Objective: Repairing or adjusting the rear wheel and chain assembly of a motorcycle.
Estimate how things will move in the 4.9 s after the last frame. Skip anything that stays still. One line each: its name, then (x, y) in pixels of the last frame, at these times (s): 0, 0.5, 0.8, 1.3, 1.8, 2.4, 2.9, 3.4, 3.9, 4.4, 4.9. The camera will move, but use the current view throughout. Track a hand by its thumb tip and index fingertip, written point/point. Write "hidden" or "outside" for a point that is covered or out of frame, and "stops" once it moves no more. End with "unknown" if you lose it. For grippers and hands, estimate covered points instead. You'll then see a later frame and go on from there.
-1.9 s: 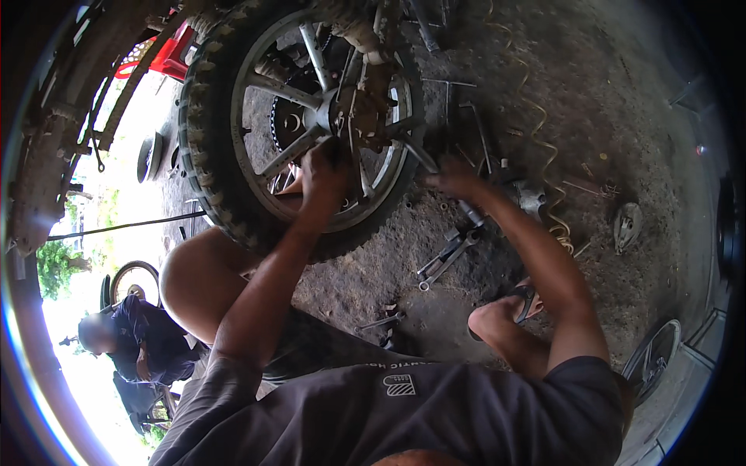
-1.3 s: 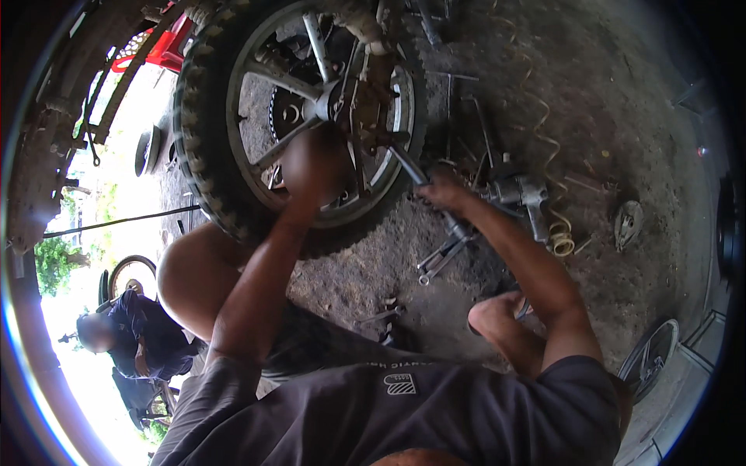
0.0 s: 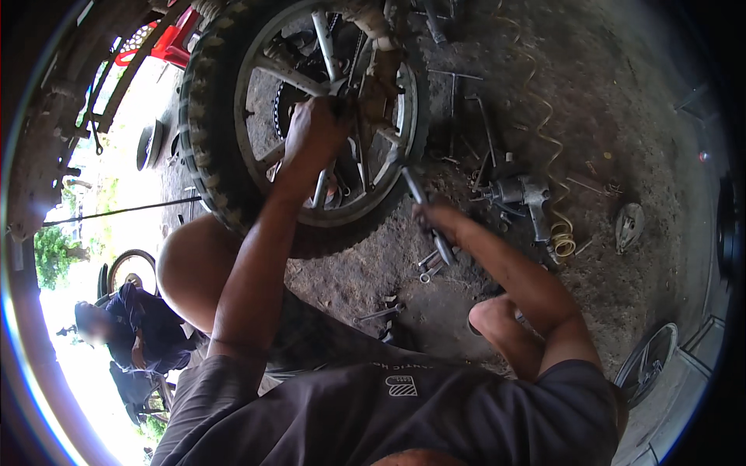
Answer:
metal-handled hammer: (425, 210) (397, 225) (390, 232) (435, 230) (421, 251) stops
motorcycle rear wheel with knobby tire: (324, 105) (316, 111) (317, 109) (313, 108) (318, 117) (319, 123) (321, 112) stops
left hand: (347, 107)/(336, 117) (340, 94)/(328, 104) (341, 88)/(328, 97) (344, 91)/(329, 98) (352, 91)/(326, 94) (347, 105)/(326, 109) (350, 152)/(335, 154) (357, 165)/(352, 164) (334, 131)/(349, 88) (335, 130)/(339, 91) (331, 137)/(338, 108)
right hand: (402, 210)/(409, 215) (386, 224)/(392, 231) (381, 235)/(389, 236) (413, 216)/(426, 194) (324, 139)/(356, 113) (334, 151)/(352, 125) (364, 155)/(364, 124) (371, 149)/(371, 120) (359, 144)/(364, 113) (350, 144)/(357, 112) (350, 147)/(361, 114)

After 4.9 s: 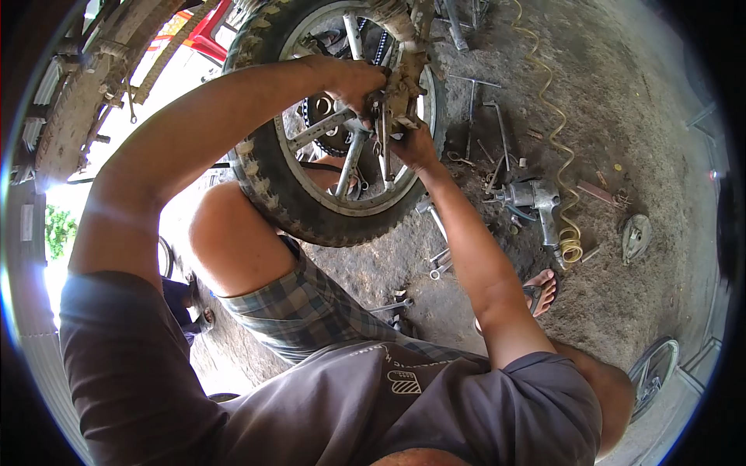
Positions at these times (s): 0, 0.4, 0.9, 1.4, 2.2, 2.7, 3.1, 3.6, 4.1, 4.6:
left hand: (363, 127)/(371, 101) (369, 140)/(384, 99) (370, 144)/(393, 92) (363, 131)/(383, 91) (383, 136)/(401, 94) (369, 133)/(385, 107) (364, 130)/(372, 108) (363, 130)/(376, 107) (368, 128)/(373, 103) (373, 135)/(388, 106)
right hand: (378, 140)/(391, 109) (388, 133)/(396, 109) (407, 108)/(398, 105) (415, 105)/(399, 110) (417, 94)/(406, 106) (413, 97)/(404, 107) (415, 105)/(405, 120) (414, 112)/(404, 123) (428, 113)/(413, 122) (418, 100)/(407, 110)

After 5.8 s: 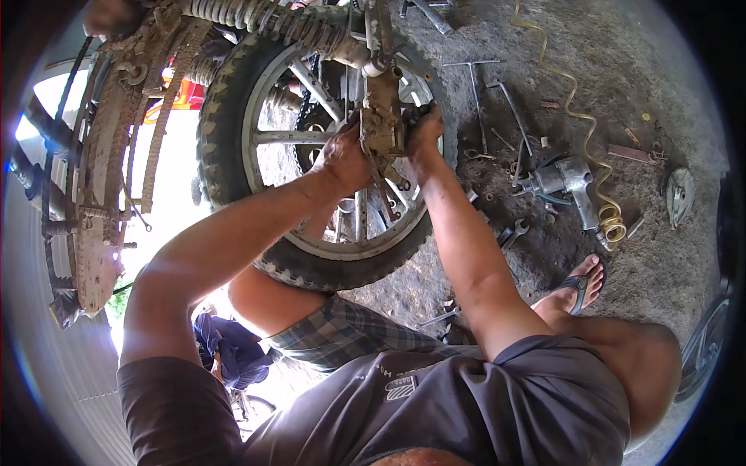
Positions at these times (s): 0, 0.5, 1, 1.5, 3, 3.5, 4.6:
left hand: (381, 165)/(382, 130) (383, 166)/(389, 114) (390, 156)/(379, 104) (384, 161)/(383, 110) (368, 159)/(373, 119) (369, 160)/(367, 115) (377, 152)/(366, 154)
right hand: (436, 102)/(423, 109) (427, 86)/(411, 99) (399, 123)/(401, 104) (393, 153)/(394, 102) (384, 164)/(394, 125) (384, 161)/(400, 126) (386, 166)/(400, 138)

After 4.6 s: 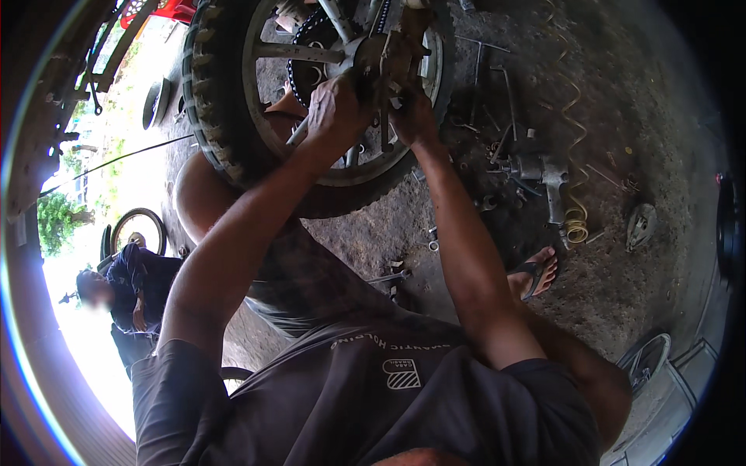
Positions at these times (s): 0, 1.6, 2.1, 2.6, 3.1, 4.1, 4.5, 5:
motorcycle rear wheel with knobby tire: (344, 64) (343, 58) (334, 59) (341, 61) (337, 62) (363, 49) (338, 63) (336, 62)
left hand: (378, 84)/(363, 83) (370, 68)/(355, 55) (365, 47)/(358, 45) (369, 59)/(365, 57) (379, 72)/(372, 76) (446, 86)/(405, 53) (399, 103)/(373, 75) (405, 105)/(374, 71)
right hand: (374, 105)/(398, 81) (378, 91)/(380, 94) (378, 79)/(392, 81) (381, 77)/(396, 78) (387, 70)/(398, 67) (441, 57)/(427, 58) (417, 57)/(411, 68) (388, 75)/(399, 51)

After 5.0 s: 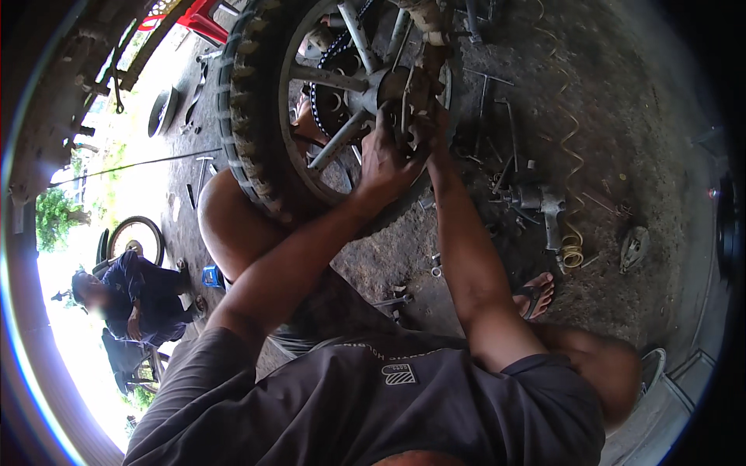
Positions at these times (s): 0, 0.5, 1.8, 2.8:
left hand: (429, 138)/(402, 103) (427, 133)/(407, 102) (419, 76)/(406, 92) (401, 116)/(414, 94)
right hand: (409, 105)/(421, 82) (416, 108)/(416, 91) (406, 110)/(408, 113) (416, 113)/(406, 114)

